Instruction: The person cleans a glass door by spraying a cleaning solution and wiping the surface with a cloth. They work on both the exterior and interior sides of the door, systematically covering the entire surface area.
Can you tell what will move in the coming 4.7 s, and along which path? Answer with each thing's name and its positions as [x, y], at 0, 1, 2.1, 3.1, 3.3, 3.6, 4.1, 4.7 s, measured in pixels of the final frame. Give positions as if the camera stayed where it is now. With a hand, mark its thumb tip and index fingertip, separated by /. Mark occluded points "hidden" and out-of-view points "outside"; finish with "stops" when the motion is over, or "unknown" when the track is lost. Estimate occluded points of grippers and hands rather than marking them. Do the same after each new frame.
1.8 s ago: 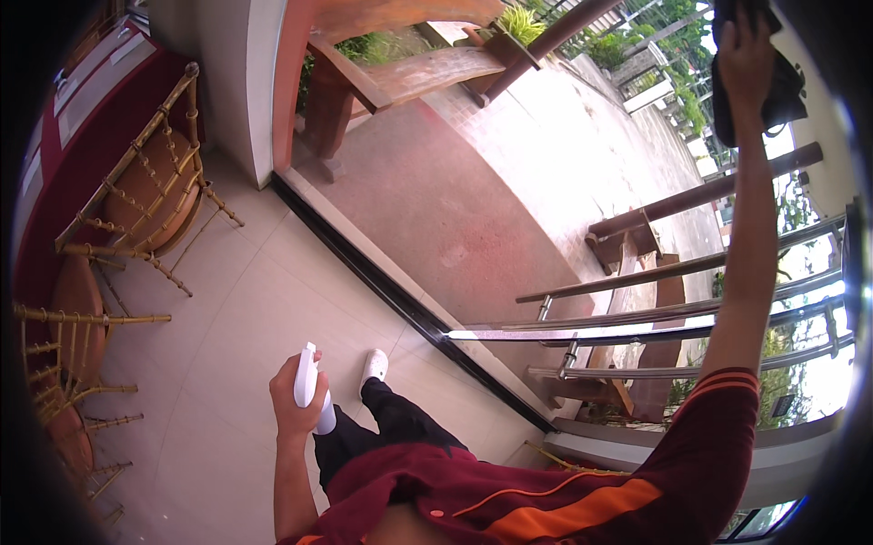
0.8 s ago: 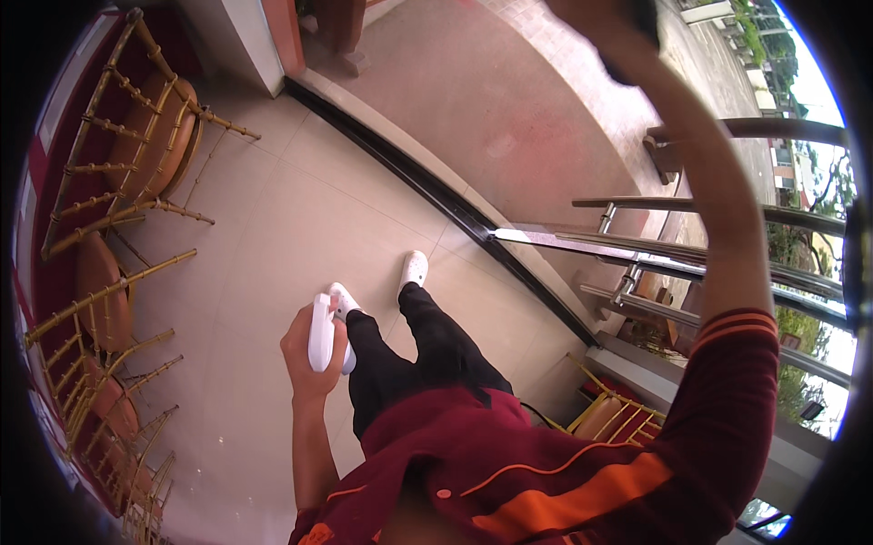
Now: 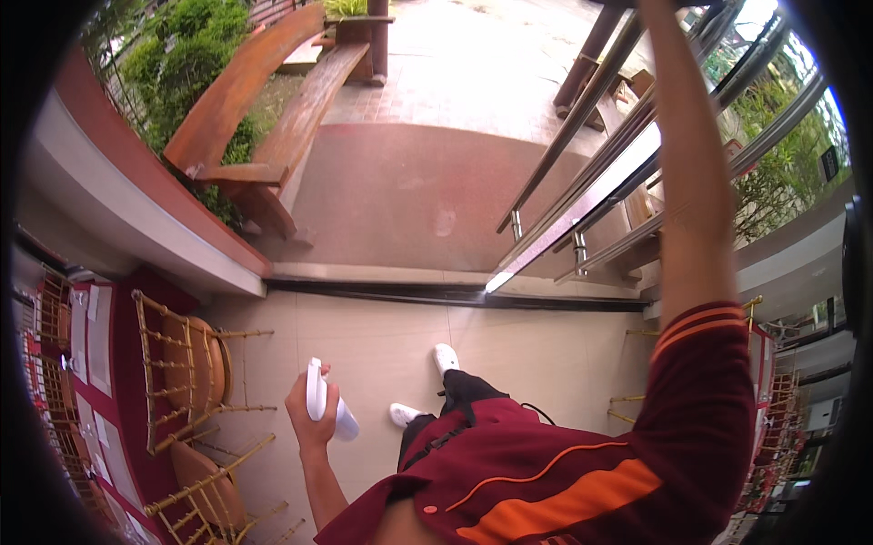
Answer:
white spray bottle: [326, 402] [353, 407] [577, 244] [556, 262] [555, 270] [520, 362] [488, 502] outside
black cloth: [655, 4] [539, 158] [694, 255] [681, 167] [676, 146] [571, 218] [597, 451] [584, 521]
left hand: [331, 389]/[324, 371] [365, 391]/[360, 371] [589, 204]/[562, 163] [577, 244]/[555, 197] [572, 250]/[554, 206] [524, 352]/[504, 327] [492, 498]/[484, 484] outside/[546, 540]
right hand: outside [535, 150]/[568, 138] [706, 253]/[709, 220] unknown

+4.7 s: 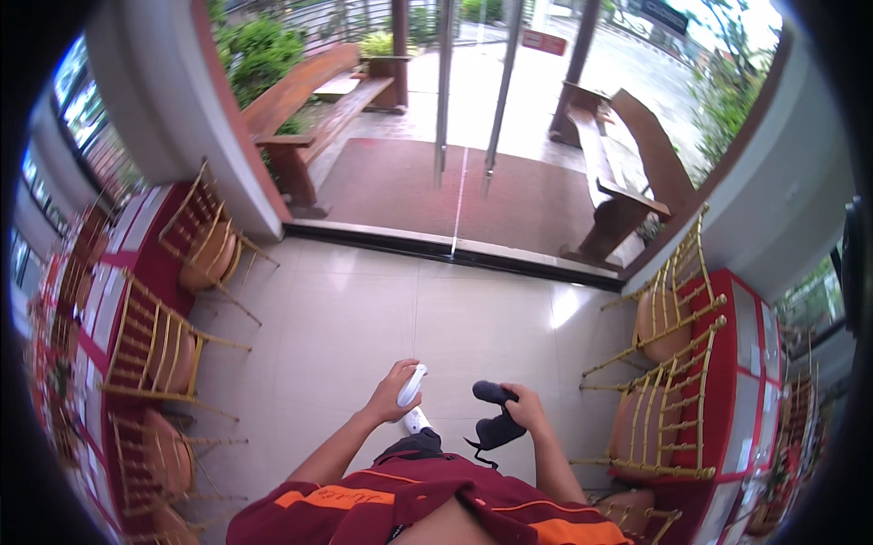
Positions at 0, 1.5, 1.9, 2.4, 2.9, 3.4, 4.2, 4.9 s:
white spray bottle: [411, 392] [351, 284] [379, 123] [391, 106] [357, 213] [342, 248] [337, 254] [321, 233]
black cloth: [498, 416] [536, 379] [522, 323] [410, 10] [395, 104] [401, 72] [413, 18] outside
left hand: [418, 395]/[422, 373] [362, 265]/[360, 253] [389, 101]/[386, 99] [398, 88]/[395, 89] [362, 205]/[362, 204] [345, 242]/[343, 240] [341, 248]/[338, 247] [325, 226]/[323, 222]
right hand: [510, 402]/[502, 384] [541, 378]/[537, 365] [526, 322]/[524, 318] outside [400, 113]/[389, 113] [409, 10]/[394, 2] [413, 12]/[403, 9] outside

